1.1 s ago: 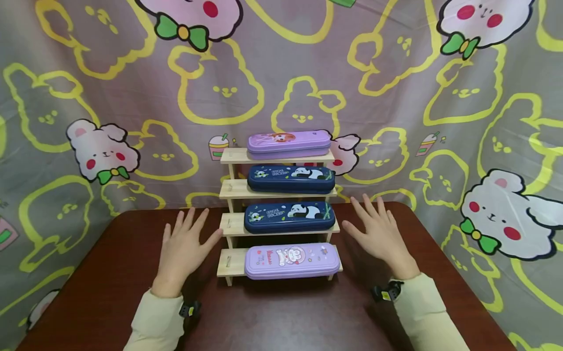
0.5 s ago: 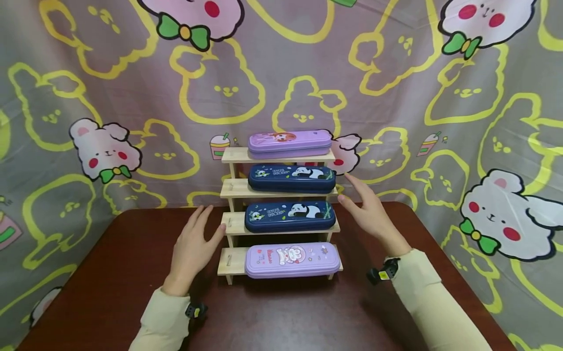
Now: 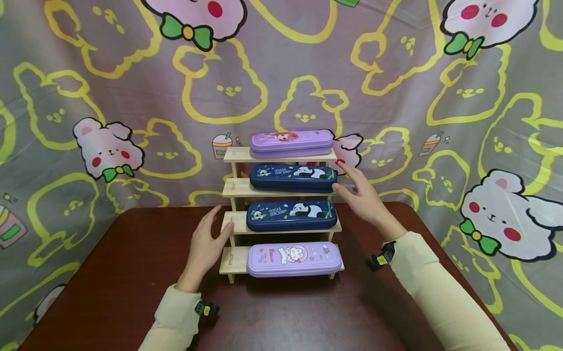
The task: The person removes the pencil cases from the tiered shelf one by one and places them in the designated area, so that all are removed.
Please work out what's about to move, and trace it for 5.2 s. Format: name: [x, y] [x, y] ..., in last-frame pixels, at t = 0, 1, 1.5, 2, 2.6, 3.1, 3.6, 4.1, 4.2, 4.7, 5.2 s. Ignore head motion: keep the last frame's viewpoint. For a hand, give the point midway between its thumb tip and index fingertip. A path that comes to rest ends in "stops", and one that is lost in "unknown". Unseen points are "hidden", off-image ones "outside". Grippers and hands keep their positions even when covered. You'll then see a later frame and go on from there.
purple pencil case with cartoon girl: [292, 143] [292, 143] [292, 143] [292, 144] [292, 144] [299, 147] [308, 150] [321, 155] [324, 155] [340, 161] [359, 167]
right hand: [336, 173] [328, 149] [323, 140] [318, 139] [316, 142] [325, 145] [334, 150] [349, 155] [353, 156] [369, 163] [389, 172]

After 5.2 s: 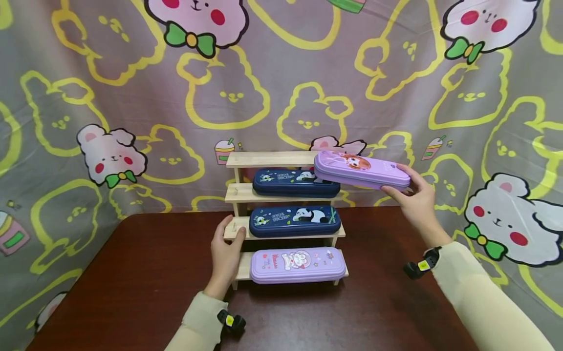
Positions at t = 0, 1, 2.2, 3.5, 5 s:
purple pencil case with cartoon girl: [362, 171] [393, 192] [388, 212] [383, 222] [381, 225]
right hand: [392, 176] [424, 202] [418, 220] [410, 226] [412, 223]

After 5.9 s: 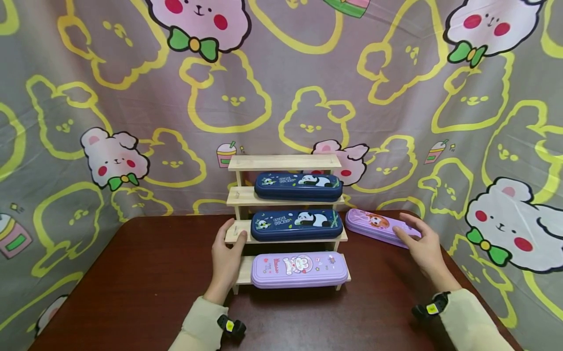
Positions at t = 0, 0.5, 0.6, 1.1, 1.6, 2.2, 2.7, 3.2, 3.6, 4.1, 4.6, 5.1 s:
navy panda pencil case: [298, 185] [298, 185] [298, 185] [298, 185] [298, 185] [298, 185] [298, 185] [298, 185] [298, 185] [299, 186] [304, 188] [308, 193]
right hand: [398, 221] [384, 217] [381, 217] [366, 212] [353, 207] [339, 198] [333, 192] [328, 189] [324, 186] [323, 188] [329, 189] [335, 194]

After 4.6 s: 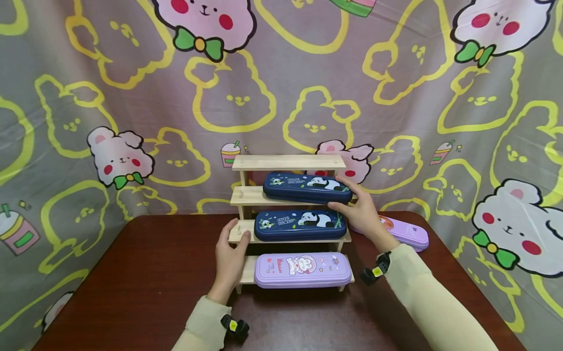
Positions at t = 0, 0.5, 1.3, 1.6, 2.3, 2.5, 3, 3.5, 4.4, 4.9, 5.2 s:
navy panda pencil case: [308, 188] [312, 193] [323, 198] [328, 199] [342, 206] [346, 208] [358, 213] [368, 220] [398, 234] [400, 240] [401, 240]
right hand: [333, 190] [339, 195] [351, 201] [358, 204] [372, 212] [376, 214] [388, 221] [398, 228] [430, 244] [432, 249] [432, 250]

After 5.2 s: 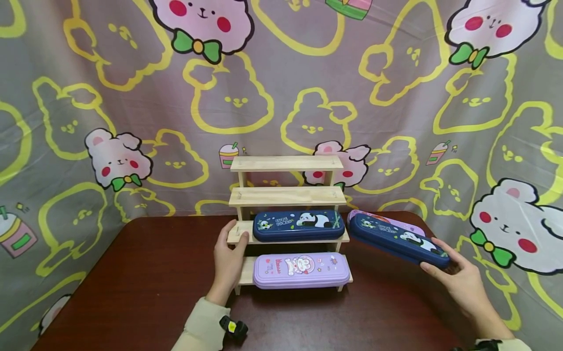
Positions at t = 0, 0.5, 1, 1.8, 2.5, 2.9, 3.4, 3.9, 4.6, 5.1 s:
navy panda pencil case: [398, 240] [396, 245] [392, 248] [387, 248] stops
right hand: [429, 249] [424, 253] [417, 253] [411, 255] [414, 251] [414, 247] [403, 247] [389, 245] [368, 238] [353, 232]

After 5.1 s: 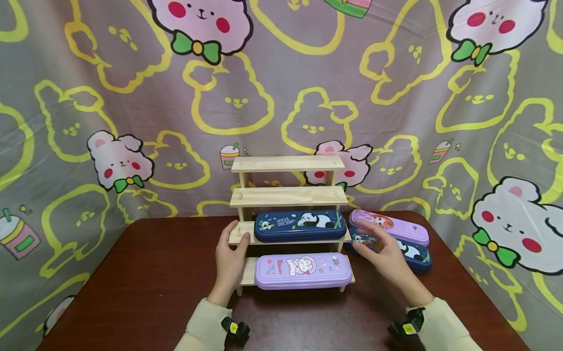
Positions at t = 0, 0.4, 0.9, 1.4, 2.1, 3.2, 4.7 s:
navy panda pencil case: [300, 225] [300, 225] [300, 225] [300, 225] [300, 225] [309, 229] [325, 236]
right hand: [355, 232] [346, 228] [335, 223] [326, 221] [320, 224] [332, 230] [350, 237]

